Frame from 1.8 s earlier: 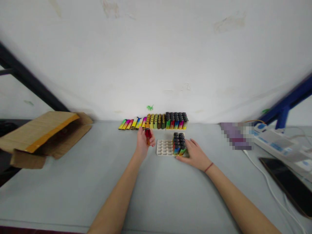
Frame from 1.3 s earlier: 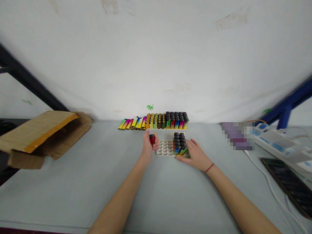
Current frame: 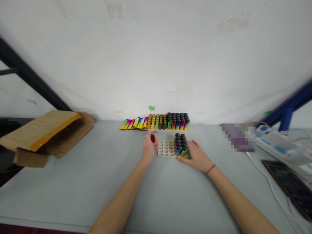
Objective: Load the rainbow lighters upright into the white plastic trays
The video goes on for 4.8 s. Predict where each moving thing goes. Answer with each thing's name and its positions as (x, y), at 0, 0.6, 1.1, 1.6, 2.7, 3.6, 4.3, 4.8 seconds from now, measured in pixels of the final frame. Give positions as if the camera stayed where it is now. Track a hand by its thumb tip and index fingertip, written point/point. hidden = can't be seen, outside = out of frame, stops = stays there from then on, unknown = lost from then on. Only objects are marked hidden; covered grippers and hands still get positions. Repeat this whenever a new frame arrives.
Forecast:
red and yellow lighter: (153, 138) (166, 138) (169, 140) (172, 140) (172, 138) stops
green and yellow lighter: (124, 124) (124, 124) (124, 124) (124, 124) (123, 125) (136, 136) (137, 130) (155, 135)
magenta and yellow lighter: (127, 124) (127, 124) (127, 124) (127, 124) (128, 125) (141, 138) (135, 143) (135, 143)
red and yellow lighter: (131, 124) (131, 124) (131, 124) (131, 124) (132, 125) (146, 136) stops
left hand: (154, 134)/(157, 133) (168, 137)/(168, 135) (169, 139)/(171, 136) (170, 141)/(174, 134) (128, 128)/(128, 125) (137, 136)/(135, 133) (135, 127)/(139, 127) (153, 127)/(157, 135)

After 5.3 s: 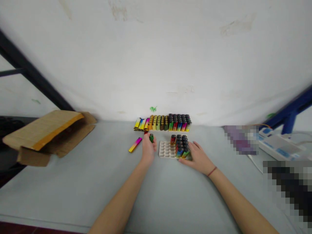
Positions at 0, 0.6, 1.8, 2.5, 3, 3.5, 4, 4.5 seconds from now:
green and yellow lighter: (152, 138) (152, 139) (170, 142) (173, 142) stops
magenta and yellow lighter: (135, 145) (135, 145) (135, 145) (135, 145) (137, 142) (140, 136) (147, 139) (151, 141)
left hand: (149, 130)/(152, 141) (148, 131)/(152, 142) (171, 142)/(173, 138) (167, 139)/(169, 135) (140, 141)/(137, 143) (145, 132)/(142, 136) (143, 126)/(147, 140) (150, 128)/(152, 143)

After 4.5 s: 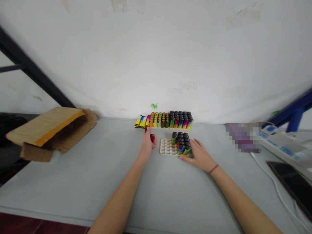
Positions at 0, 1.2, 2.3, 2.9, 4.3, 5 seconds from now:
magenta and yellow lighter: (152, 138) (152, 138) (164, 141) (174, 143) stops
red and yellow lighter: (146, 130) (146, 130) (146, 130) (146, 130) (148, 135) (156, 135)
left hand: (150, 125)/(153, 141) (151, 130)/(153, 138) (165, 134)/(164, 135) (174, 142)/(176, 139) (149, 134)/(147, 133) (154, 127)/(157, 129)

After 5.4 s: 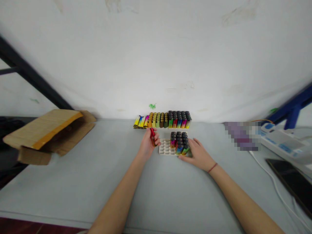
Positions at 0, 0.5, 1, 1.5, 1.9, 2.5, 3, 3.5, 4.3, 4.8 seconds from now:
left hand: (150, 125)/(156, 131) (151, 129)/(152, 141) (158, 133)/(159, 140) (154, 132)/(157, 136) (154, 129)/(156, 138) (156, 133)/(158, 135) (154, 133)/(156, 139) (152, 133)/(154, 139) (150, 130)/(153, 139) (148, 132)/(150, 135)

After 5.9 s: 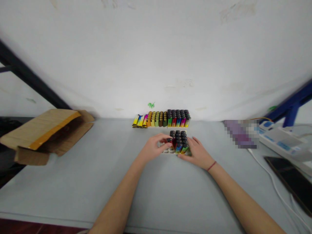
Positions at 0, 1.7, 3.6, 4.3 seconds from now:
silver and yellow lighter: (136, 120) (131, 116) (152, 129) (150, 133)
left hand: (171, 146)/(171, 139) (135, 118)/(132, 118) (157, 127)/(154, 126) (146, 121)/(151, 137)

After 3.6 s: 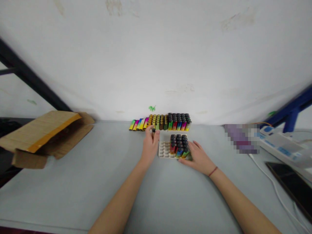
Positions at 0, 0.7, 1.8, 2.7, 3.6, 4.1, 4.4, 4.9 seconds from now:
silver and yellow lighter: (153, 133) (151, 136) (150, 136) (170, 151) (173, 151) stops
green and yellow lighter: (132, 125) (132, 125) (132, 125) (132, 125) (132, 125) (133, 124) (128, 131) (125, 128)
left hand: (158, 130)/(155, 130) (147, 125)/(151, 140) (148, 128)/(150, 139) (171, 154)/(171, 150) (162, 138)/(164, 138) (135, 129)/(135, 126) (126, 130)/(125, 131) (124, 129)/(129, 131)

